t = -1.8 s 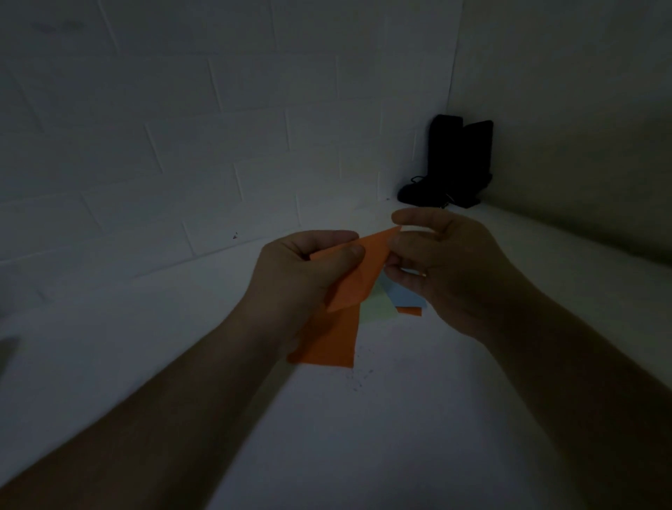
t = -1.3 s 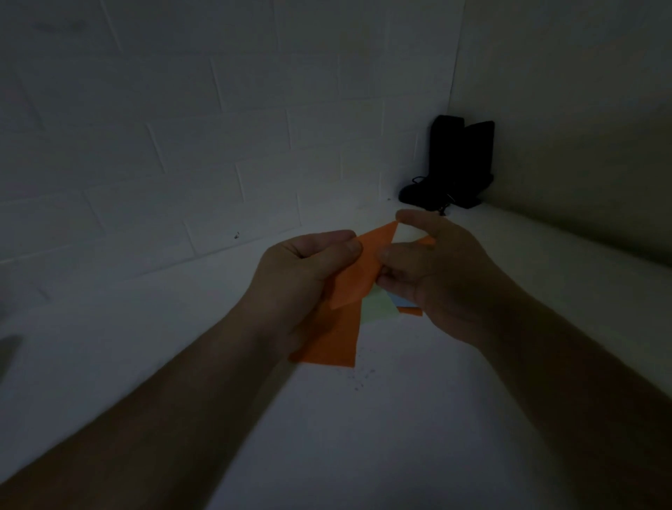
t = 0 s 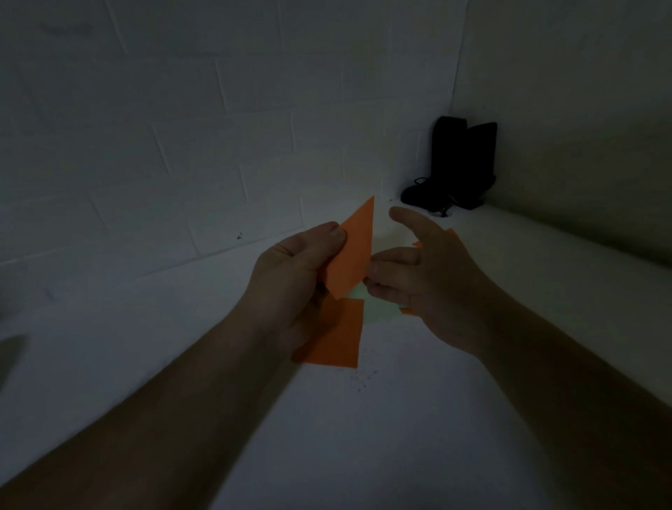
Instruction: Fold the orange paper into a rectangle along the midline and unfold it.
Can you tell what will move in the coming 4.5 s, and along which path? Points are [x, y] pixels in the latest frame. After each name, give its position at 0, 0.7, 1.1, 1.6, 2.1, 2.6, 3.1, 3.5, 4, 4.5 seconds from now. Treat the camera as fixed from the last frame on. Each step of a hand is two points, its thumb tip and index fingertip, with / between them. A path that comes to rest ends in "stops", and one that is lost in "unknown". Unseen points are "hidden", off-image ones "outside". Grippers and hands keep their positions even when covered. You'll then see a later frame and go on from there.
orange paper with a slanted edge: [351, 249] [360, 233] [366, 223] [365, 225] [360, 226] [347, 224] [350, 228] [349, 228] [340, 219] [354, 219]
left hand: [343, 235]/[344, 229] [367, 246]/[351, 210] [365, 256]/[343, 215] [362, 251]/[336, 221] [355, 252]/[326, 219] [344, 250]/[319, 222] [348, 253]/[320, 222] [343, 252]/[313, 221] [327, 238]/[289, 213] [360, 251]/[323, 217]
right hand: [367, 268]/[387, 213] [383, 252]/[392, 212] [380, 245]/[390, 216] [371, 249]/[399, 205] [380, 250]/[406, 205] [389, 238]/[424, 201] [395, 236]/[420, 205] [399, 239]/[419, 205] [416, 237]/[429, 199] [382, 254]/[392, 223]

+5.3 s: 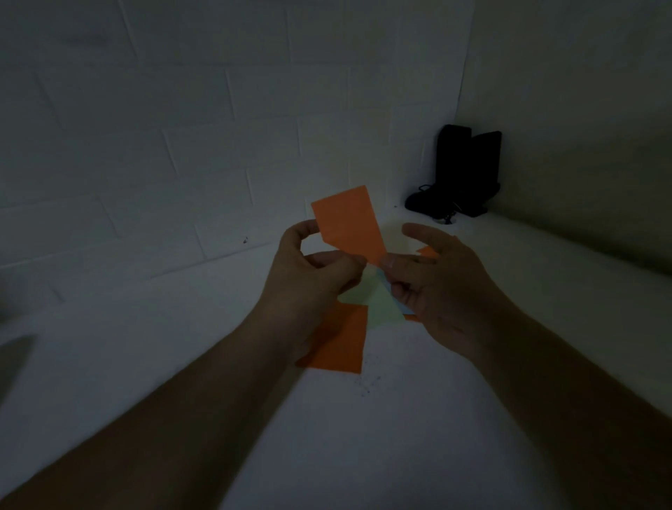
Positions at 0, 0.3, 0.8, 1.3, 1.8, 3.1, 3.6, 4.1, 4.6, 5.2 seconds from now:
orange paper with a slanted edge: [350, 222] [352, 221] [355, 223] [353, 226] [356, 223] [379, 241] [380, 250] [390, 232] [387, 238] [376, 242]
left hand: [361, 259]/[330, 226] [352, 253]/[323, 223] [340, 251]/[314, 215] [334, 251]/[313, 209] [358, 250]/[334, 235] [359, 256]/[361, 253] [348, 257]/[353, 244] [361, 256]/[359, 248] [352, 249]/[357, 243] [358, 253]/[357, 232]
right hand: [380, 258]/[397, 224] [384, 258]/[400, 224] [388, 255]/[403, 224] [387, 258]/[401, 226] [385, 257]/[392, 229] [396, 245]/[395, 238] [389, 266]/[386, 249] [390, 241]/[393, 239] [396, 244]/[395, 221] [384, 258]/[382, 236]

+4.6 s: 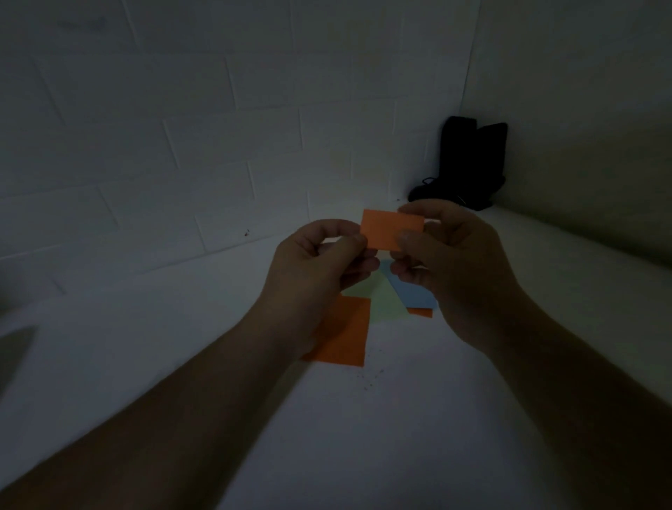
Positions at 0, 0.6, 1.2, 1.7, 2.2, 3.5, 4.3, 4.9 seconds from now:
orange paper with a slanted edge: [391, 229] [379, 233] [388, 252] [388, 258] [388, 261] [390, 264] [386, 256] [382, 260]
left hand: [356, 241]/[360, 234] [361, 245]/[361, 223] [369, 244]/[371, 232] [373, 244]/[371, 239] [369, 243]/[371, 243] [369, 247]/[378, 251] [366, 243]/[374, 247] [364, 249]/[367, 250]
right hand: [400, 236]/[399, 212] [388, 250]/[386, 228] [396, 234]/[398, 221] [397, 231]/[396, 233] [396, 235]/[395, 236] [391, 243]/[392, 240] [401, 233]/[404, 210] [394, 237]/[402, 214]

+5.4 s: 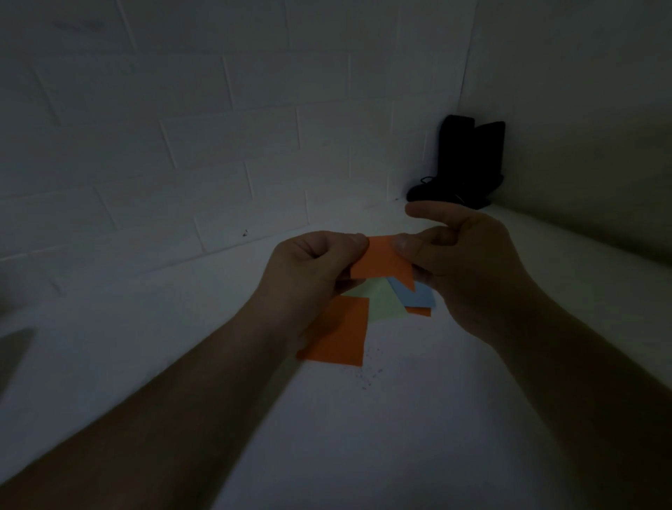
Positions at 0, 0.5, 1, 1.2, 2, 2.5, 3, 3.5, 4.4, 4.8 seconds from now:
orange paper with a slanted edge: [382, 259] [386, 260] [385, 260] [387, 265] [387, 269] [383, 276] [384, 277] [388, 280] [395, 261] [388, 258]
left hand: [357, 240]/[367, 252] [366, 249]/[375, 250] [366, 250]/[373, 245] [371, 254]/[378, 251] [375, 259]/[375, 256] [365, 251]/[372, 256] [367, 254]/[375, 259] [374, 259]/[379, 270] [370, 258]/[372, 263] [362, 250]/[370, 260]
right hand: [395, 237]/[405, 206] [396, 238]/[403, 201] [397, 236]/[410, 190] [391, 240]/[404, 191] [390, 247]/[413, 193] [383, 250]/[407, 194] [387, 251]/[408, 198] [393, 256]/[418, 204] [410, 242]/[430, 194] [407, 237]/[413, 196]

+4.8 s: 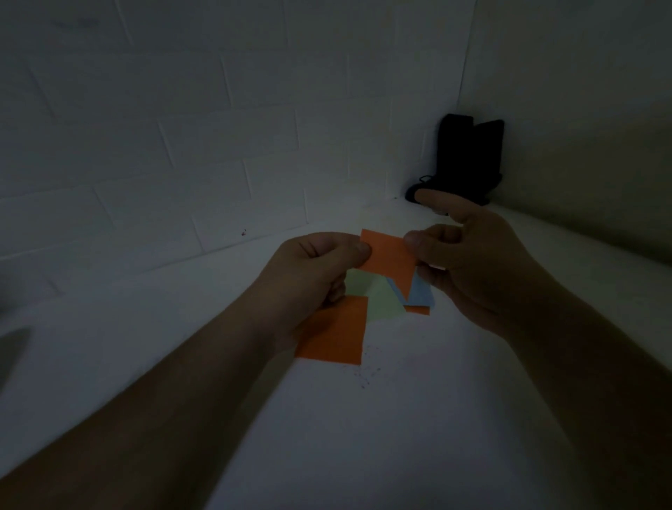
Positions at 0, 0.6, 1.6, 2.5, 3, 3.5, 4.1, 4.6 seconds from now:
orange paper with a slanted edge: [386, 257] [386, 245] [394, 273] [358, 266] [351, 287] [355, 271] [367, 250] [394, 202]
left hand: [360, 249]/[369, 258] [362, 243]/[364, 236] [381, 295]/[386, 227] [351, 249]/[315, 190] [352, 252]/[338, 222] [354, 237]/[351, 229] [356, 266]/[360, 213] [357, 262]/[369, 234]
right hand: [405, 236]/[412, 195] [404, 228]/[401, 215] [394, 249]/[393, 215] [379, 297]/[340, 253] [382, 293]/[353, 280] [373, 289]/[365, 275] [389, 267]/[384, 259] [398, 242]/[407, 232]

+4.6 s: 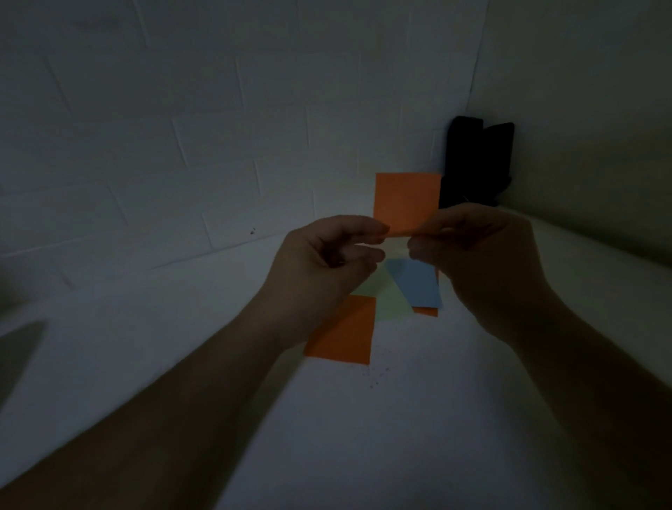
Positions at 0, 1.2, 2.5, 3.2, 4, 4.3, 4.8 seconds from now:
orange paper with a slanted edge: [406, 204] [392, 212] [394, 240] [382, 236] [386, 239] [391, 234] [380, 248]
left hand: [368, 263]/[380, 235] [369, 243]/[354, 236] [382, 267]/[382, 272] [375, 263]/[377, 261] [366, 270]/[367, 270] [372, 269]/[371, 264] [370, 263]/[369, 268]
right hand: [408, 244]/[419, 234] [402, 241]/[418, 234] [385, 273]/[387, 237] [392, 264]/[419, 219] [403, 259]/[428, 215] [380, 266]/[405, 218] [403, 271]/[411, 212]

